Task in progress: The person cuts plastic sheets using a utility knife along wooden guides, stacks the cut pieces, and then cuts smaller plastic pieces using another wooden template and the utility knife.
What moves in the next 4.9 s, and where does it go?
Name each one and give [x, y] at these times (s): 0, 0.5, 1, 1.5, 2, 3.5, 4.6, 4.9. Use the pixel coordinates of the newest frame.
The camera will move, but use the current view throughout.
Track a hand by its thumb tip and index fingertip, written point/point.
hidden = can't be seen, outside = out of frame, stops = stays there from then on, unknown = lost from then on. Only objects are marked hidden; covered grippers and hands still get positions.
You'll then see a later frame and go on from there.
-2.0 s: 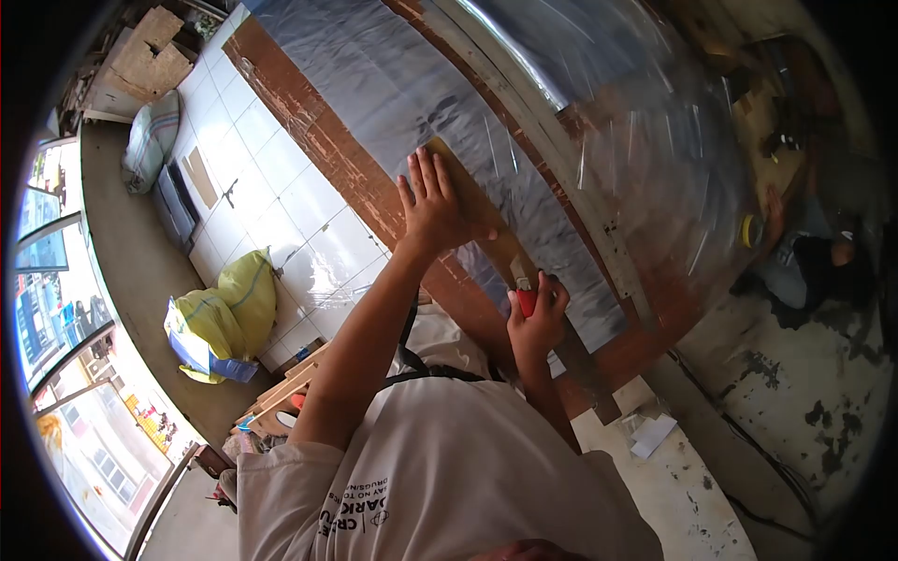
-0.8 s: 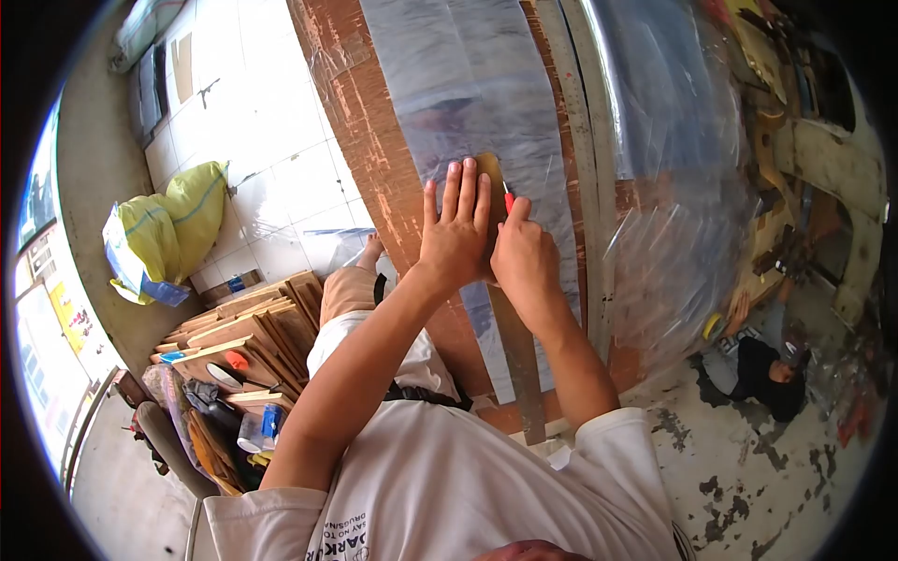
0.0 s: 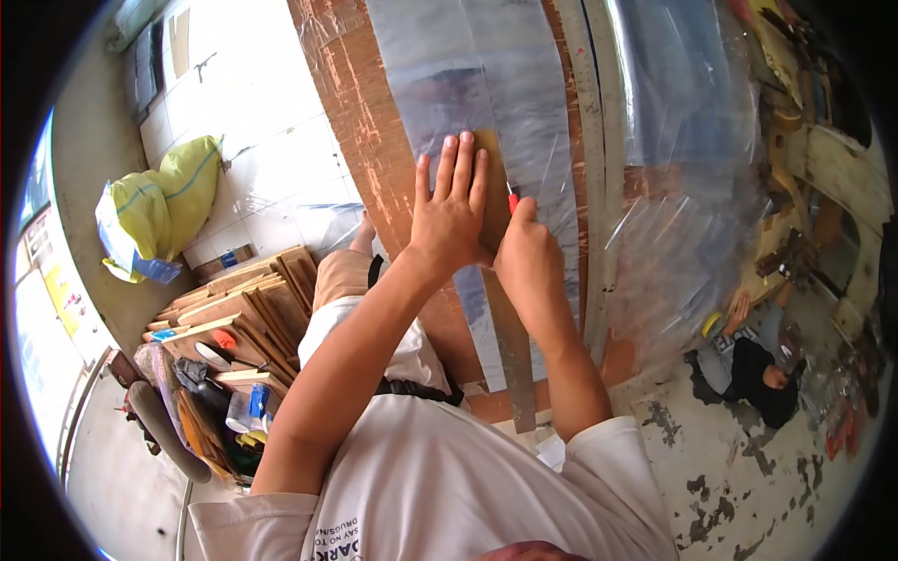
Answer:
red utility knife: [514, 203] [520, 231] [523, 266] [531, 305] [522, 181] [521, 253] [536, 313] [545, 228]
right hand: [498, 246]/[524, 221] [517, 264]/[530, 249] [524, 293]/[534, 282] [531, 331]/[544, 315] [520, 214]/[536, 199] [522, 280]/[532, 268] [539, 335]/[549, 321] [539, 259]/[556, 244]

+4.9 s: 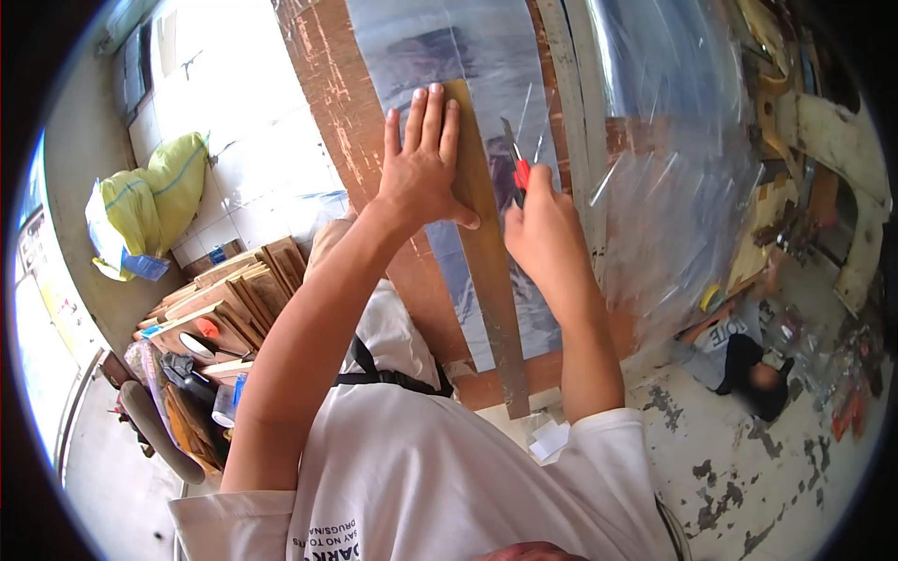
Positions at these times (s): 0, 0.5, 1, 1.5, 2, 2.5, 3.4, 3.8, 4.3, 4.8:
red utility knife: [522, 174] [486, 129] [492, 167] [501, 204] [511, 250] [513, 284] [564, 256] [493, 135] [481, 128] [492, 166]
right hand: [517, 208]/[535, 191] [483, 160]/[498, 145] [490, 191]/[503, 178] [502, 232]/[511, 221] [507, 270]/[518, 253] [509, 305]/[520, 290] [536, 259]/[552, 252] [480, 156]/[502, 139] [478, 160]/[491, 142] [490, 198]/[502, 179]

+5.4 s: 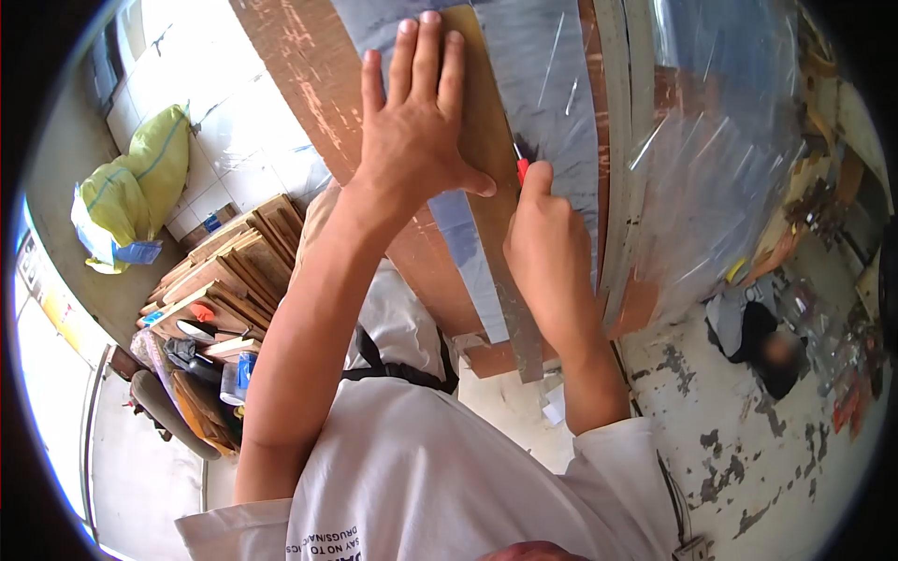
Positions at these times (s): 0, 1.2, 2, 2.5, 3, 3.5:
red utility knife: [523, 170] [537, 260] [539, 114] [498, 66] [514, 135] [517, 167]
right hand: [529, 213]/[539, 196] [537, 284]/[546, 274] [535, 158]/[555, 137] [506, 108]/[519, 89] [512, 174]/[528, 155] [524, 208]/[533, 193]

